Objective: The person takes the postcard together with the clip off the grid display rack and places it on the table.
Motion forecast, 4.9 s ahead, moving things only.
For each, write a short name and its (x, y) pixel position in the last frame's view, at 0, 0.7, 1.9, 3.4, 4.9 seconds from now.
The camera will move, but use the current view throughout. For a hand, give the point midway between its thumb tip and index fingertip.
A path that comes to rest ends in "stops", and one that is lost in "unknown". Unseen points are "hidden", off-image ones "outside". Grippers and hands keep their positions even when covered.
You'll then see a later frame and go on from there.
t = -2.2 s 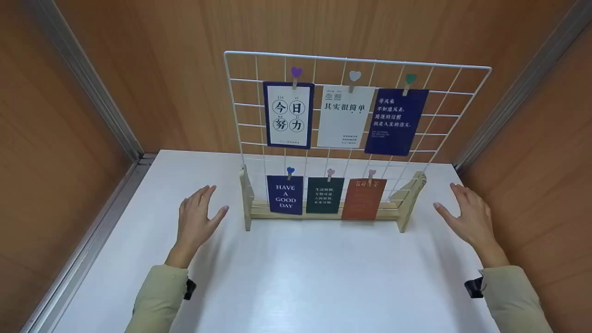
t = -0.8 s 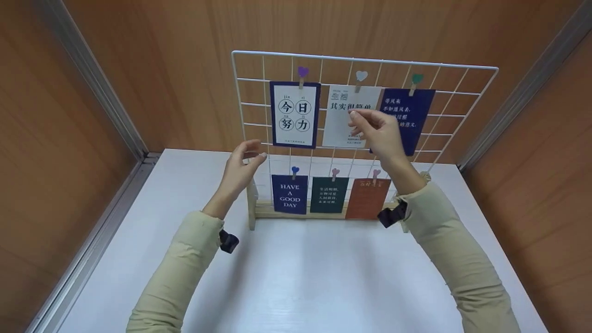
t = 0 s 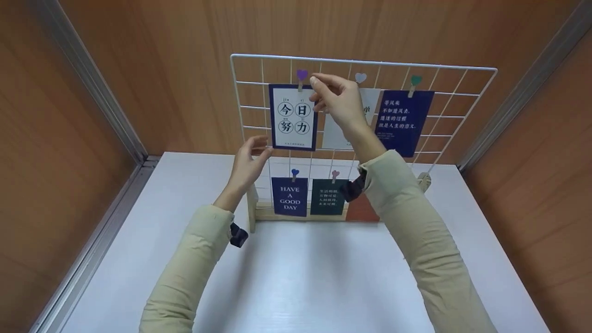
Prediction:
white postcard with blue border: (293, 117) (293, 117) (293, 119) (268, 145) (255, 174)
purple heart clip: (302, 79) (301, 78) (297, 75) (359, 120) (403, 172)
left hand: (265, 143) (270, 144) (271, 145) (248, 170) (235, 199)
right hand: (308, 78) (299, 74) (295, 70) (356, 116) (400, 167)

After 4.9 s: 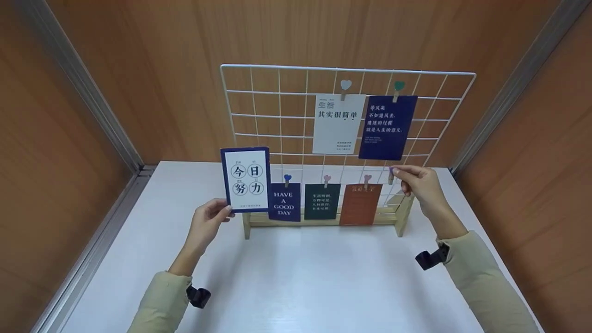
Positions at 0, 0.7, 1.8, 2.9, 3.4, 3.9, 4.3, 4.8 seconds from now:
white postcard with blue border: (247, 179) (231, 199) (203, 228) (186, 247) (182, 250) stops
purple heart clip: (391, 175) (412, 195) (429, 220) (448, 248) (449, 256) stops
left hand: (228, 205) (212, 225) (182, 253) (163, 273) (159, 276) (154, 278) stops
right hand: (388, 170) (408, 193) (426, 217) (445, 246) (445, 253) (447, 258) stops

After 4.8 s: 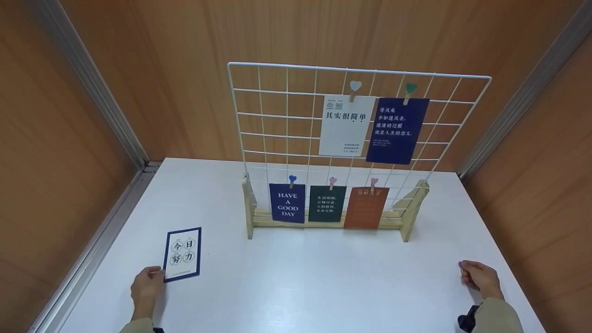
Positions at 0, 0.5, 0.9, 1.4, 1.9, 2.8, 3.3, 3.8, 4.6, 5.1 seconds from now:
left hand: (155, 271) (170, 245) (198, 228) (222, 220) (239, 219) (270, 214) (279, 204) (289, 187) (304, 157) (311, 149)
right hand: (457, 265) (463, 261) (458, 241) (450, 228) (442, 220) (416, 204) (405, 192) (393, 172) (378, 134) (368, 105)

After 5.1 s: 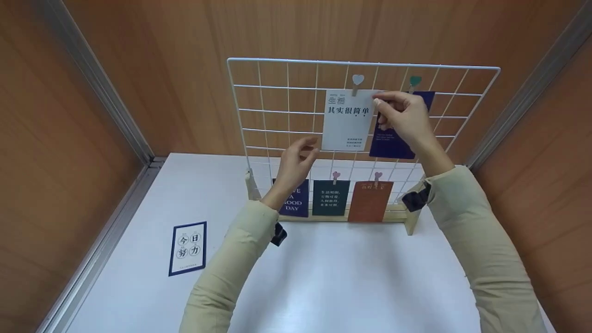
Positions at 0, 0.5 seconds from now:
right hand: (371, 99) (359, 81)

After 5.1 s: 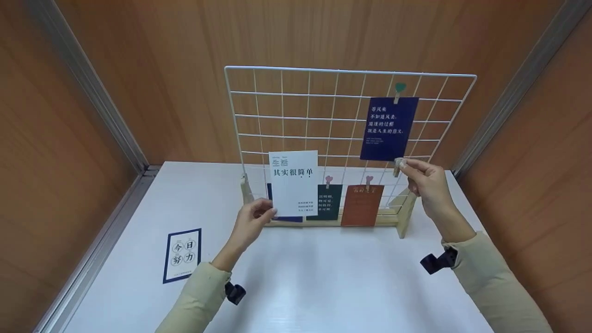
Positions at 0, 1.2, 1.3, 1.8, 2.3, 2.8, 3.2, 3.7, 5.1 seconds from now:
plain white postcard with Chinese text: (294, 183) (267, 210) (265, 212) (255, 221) (243, 230) (230, 238) (222, 246) (221, 251) (222, 255)
white heart clip: (398, 166) (421, 205) (421, 206) (425, 218) (427, 228) (431, 238) (435, 243) (439, 250) (442, 266)
left hand: (272, 209) (249, 235) (247, 237) (237, 246) (225, 254) (211, 263) (202, 271) (201, 275) (201, 276)
right hand: (395, 164) (419, 202) (420, 203) (422, 216) (423, 228) (427, 237) (430, 242) (435, 248) (437, 262)

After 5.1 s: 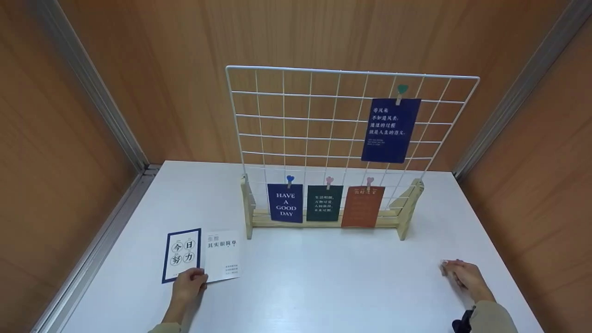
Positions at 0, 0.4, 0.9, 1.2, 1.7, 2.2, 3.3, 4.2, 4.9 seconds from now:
left hand: (200, 276) (201, 275) (211, 255) (229, 236) (257, 212) (285, 199) (330, 176) (350, 164) (358, 154)
right hand: (437, 264) (438, 265) (443, 246) (443, 228) (437, 203) (433, 176) (419, 138) (413, 107) (403, 90)

